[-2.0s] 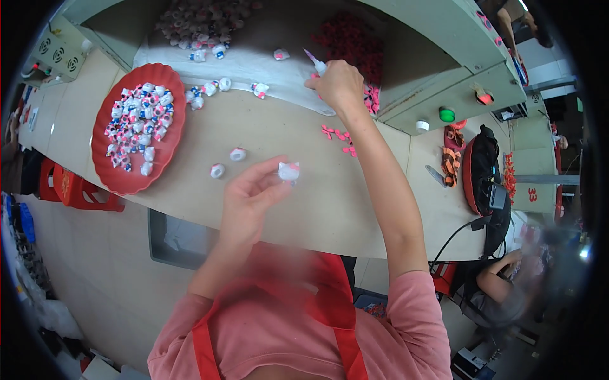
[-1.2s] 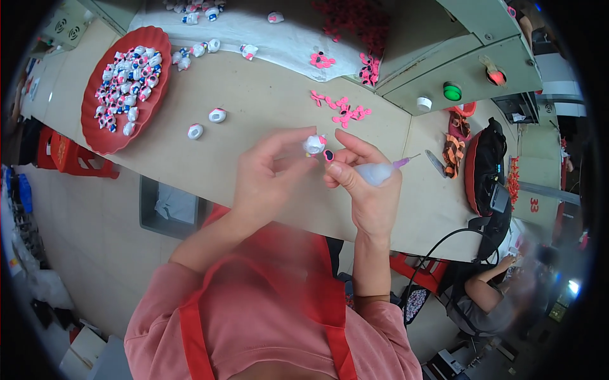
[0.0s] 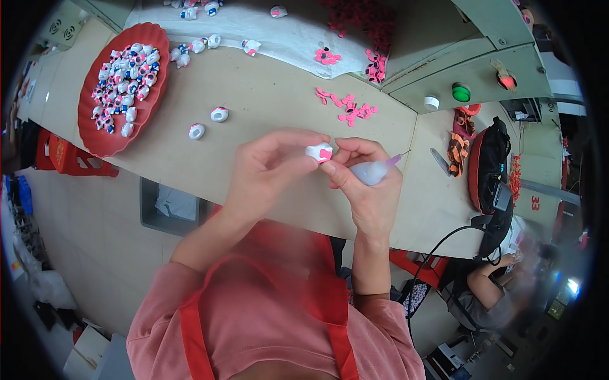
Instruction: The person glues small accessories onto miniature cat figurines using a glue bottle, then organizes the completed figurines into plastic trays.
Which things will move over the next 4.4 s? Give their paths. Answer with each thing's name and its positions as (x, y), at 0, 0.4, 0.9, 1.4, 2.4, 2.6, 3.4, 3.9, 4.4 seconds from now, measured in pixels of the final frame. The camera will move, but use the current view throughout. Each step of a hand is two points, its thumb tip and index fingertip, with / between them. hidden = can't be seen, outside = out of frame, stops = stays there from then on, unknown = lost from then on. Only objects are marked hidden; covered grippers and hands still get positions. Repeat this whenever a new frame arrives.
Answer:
glue bottle with purple nozzle: (370, 172) (376, 177) (349, 150) (366, 154) (373, 214) (374, 216) (382, 214) (365, 136) (371, 134)
white cat figurine: (319, 152) (331, 158) (176, 84) hidden hidden hidden hidden hidden hidden
white cat figurine: (250, 47) (250, 47) (250, 47) (265, 56) (315, 146) (321, 148) (318, 147) (290, 133) (286, 136)
tiny pink sunglasses: (325, 155) (338, 160) (180, 81) hidden hidden hidden hidden hidden hidden
left hand: (312, 163)/(320, 140) (323, 170)/(329, 145) (177, 94)/(178, 77) (256, 64)/(259, 55) (311, 166)/(311, 129) (315, 168)/(318, 132) (313, 165)/(314, 127) (289, 151)/(289, 120) (282, 154)/(282, 124)
right hand: (330, 163)/(337, 153) (336, 169)/(340, 155) (308, 144)/(310, 133) (347, 160)/(366, 127) (360, 209)/(374, 192) (361, 209)/(374, 193) (371, 204)/(385, 193) (354, 134)/(356, 124) (339, 128)/(341, 124)

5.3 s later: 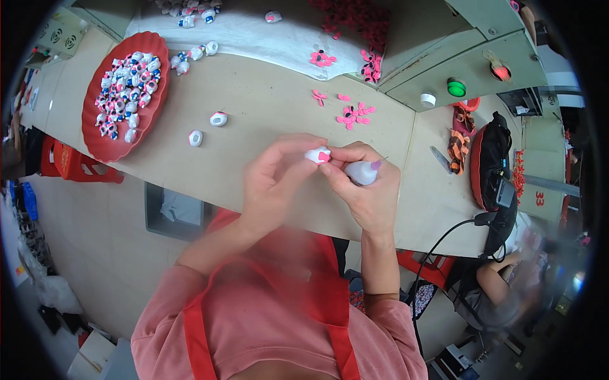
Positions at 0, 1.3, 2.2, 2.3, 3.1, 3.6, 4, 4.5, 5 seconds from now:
glue bottle with purple nozzle: (363, 172) (356, 167) (360, 164) (365, 164) (362, 214) (366, 215) (374, 213) (367, 211) (337, 95)
white cat figurine: (211, 48) (211, 48) hidden hidden (298, 141) (312, 145) (312, 143) (299, 140) (265, 137)
left hand: (311, 164)/(316, 142) (310, 148)/(330, 139) (215, 54)/(215, 48) (233, 59)/(238, 49) (299, 156)/(295, 122) (306, 160)/(308, 130) (307, 158)/(307, 128) (296, 158)/(295, 125) (266, 152)/(265, 126)
right hand: (325, 166)/(330, 153) (326, 161)/(330, 146) (324, 158)/(330, 135) (336, 160)/(348, 134) (348, 203)/(363, 189) (352, 208)/(362, 193) (360, 204)/(370, 190) (352, 201)/(362, 187) (333, 105)/(343, 98)

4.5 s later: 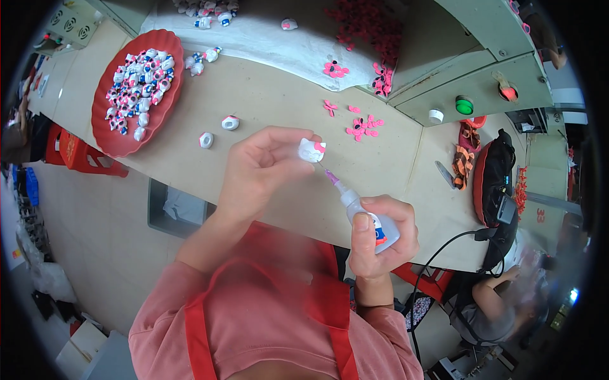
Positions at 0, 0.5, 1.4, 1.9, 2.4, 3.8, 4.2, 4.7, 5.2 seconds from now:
glue bottle with purple nozzle: (372, 223) (349, 107) (378, 174) (357, 172) (363, 178) (369, 178) (371, 225) (370, 223) (373, 226)
white cat figurine: (311, 150) (277, 145) (315, 155) (309, 158) (320, 163) (250, 102) stops
white cat figurine: (211, 54) (211, 54) (211, 54) (211, 54) (211, 54) (307, 134) (310, 149) (318, 156) (322, 158)
tiny pink sunglasses: hidden (333, 108) (333, 168) (317, 157) (326, 165) hidden hidden hidden hidden
left hand: (306, 167)/(307, 135) (277, 159)/(277, 133) (314, 168)/(314, 143) (301, 167)/(304, 147) (313, 171)/(318, 150) (299, 137)/(306, 112) (310, 168)/(309, 129) (313, 173)/(318, 139) (315, 176)/(322, 139)
right hand: (358, 213)/(369, 200) (344, 116)/(354, 109) (341, 172)/(341, 159) (316, 169)/(326, 162) (327, 174)/(333, 162) (358, 185)/(372, 157) (356, 218)/(373, 200) (357, 209)/(370, 200) (360, 211)/(374, 201)

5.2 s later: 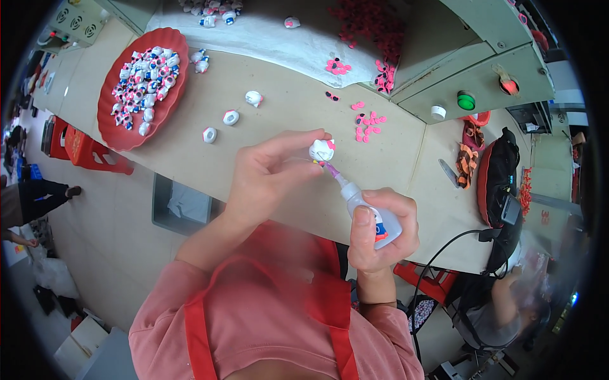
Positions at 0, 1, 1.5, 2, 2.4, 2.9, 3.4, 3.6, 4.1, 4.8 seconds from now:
glue bottle with purple nozzle: (373, 219) (379, 222) (355, 94) (349, 153) (364, 167) (357, 165) (341, 157) (352, 144) (369, 133) (363, 133)
white cat figurine: (322, 151) (321, 149) (286, 138) (295, 144) (317, 153) (303, 138) (320, 152) (336, 141) (355, 129) (352, 127)
tiny pink sunglasses: (331, 96) (331, 96) (332, 96) (304, 151) (322, 154) (312, 145) (302, 150) (309, 136) (329, 121) (327, 120)
left hand: (315, 169)/(322, 133) (310, 164)/(317, 130) (283, 152)/(287, 125) (295, 159)/(300, 128) (311, 163)/(318, 139) (303, 156)/(304, 132) (297, 154)/(298, 133) (312, 142)/(315, 120) (326, 128)/(331, 111) (320, 123)/(327, 109)
right hand: (360, 204)/(374, 193) (363, 205)/(378, 194) (345, 106)/(355, 98) (314, 158)/(321, 149) (325, 165)/(335, 152) (320, 157)/(330, 154) (316, 156)/(325, 152) (328, 142)/(337, 135) (347, 131)/(347, 128) (344, 130)/(342, 130)

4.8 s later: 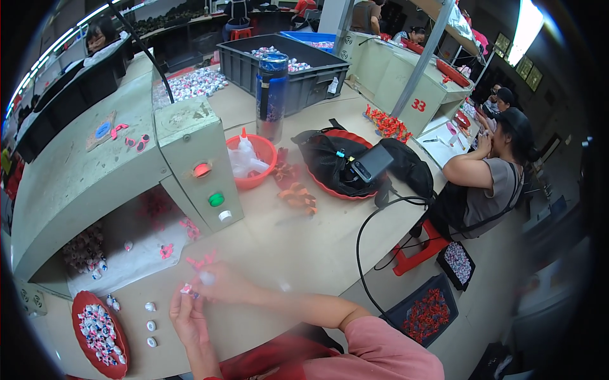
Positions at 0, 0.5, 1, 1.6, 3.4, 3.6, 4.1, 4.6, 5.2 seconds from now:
glue bottle with purple nozzle: (207, 277) (219, 267) (223, 270) (218, 273) (216, 326) (222, 323) (221, 322) (218, 325) (224, 320)
white cat figurine: (187, 289) (194, 278) (199, 281) hidden hidden hidden hidden hidden hidden
white cat figurine: (115, 305) (115, 305) (115, 305) (115, 305) (171, 307) (178, 308) stops
left hand: (183, 296)/(182, 283) (190, 287)/(187, 271) (197, 289)/(192, 273) (103, 326)/(94, 318) (179, 315)/(162, 295) (189, 317)/(170, 296) stops
right hand: (194, 288)/(197, 287) (202, 280)/(203, 274) (207, 284)/(205, 277) (208, 287)/(211, 288) (210, 334)/(214, 309) (217, 325)/(212, 310) (216, 320)/(209, 312) (211, 324)/(206, 314) (218, 319)/(210, 312)

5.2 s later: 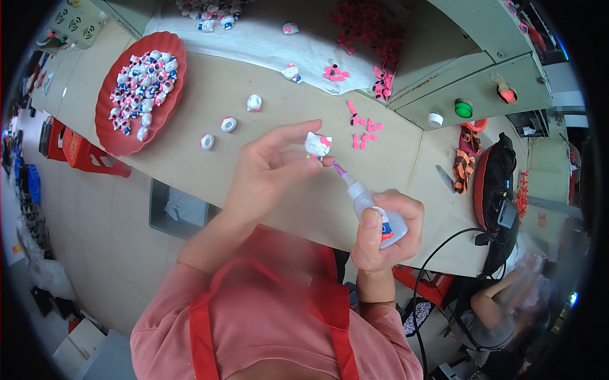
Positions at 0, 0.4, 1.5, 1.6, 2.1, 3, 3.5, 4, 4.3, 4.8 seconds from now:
glue bottle with purple nozzle: (380, 218) (378, 215) (380, 137) (379, 156) (378, 180) (372, 175) (356, 158) (365, 173) (405, 223) (380, 228)
white cat figurine: (318, 145) (319, 147) (294, 141) (304, 144) (337, 163) (326, 164) hidden hidden hidden hidden
white cat figurine: (291, 72) (291, 72) (291, 72) (291, 72) (291, 72) (291, 72) (291, 72) (313, 104) (334, 141) (325, 156)
tiny pink sunglasses: (357, 121) (357, 121) (348, 122) (335, 144) (337, 168) (331, 165) hidden hidden hidden hidden
left hand: (315, 167)/(318, 125) (318, 166)/(320, 130) (294, 160)/(296, 128) (303, 161)/(307, 130) (325, 174)/(337, 147) (318, 173)/(326, 151) (204, 78)/(199, 59) (307, 113)/(312, 90) (329, 162)/(329, 119) (322, 175)/(323, 136)
right hand: (366, 206)/(379, 197) (365, 207)/(381, 192) (352, 131)/(358, 129) (344, 151)/(347, 145) (344, 173)/(352, 166) (332, 173)/(339, 166) (320, 157)/(326, 146) (354, 179)/(368, 156) (392, 211)/(404, 194) (369, 218)/(381, 203)

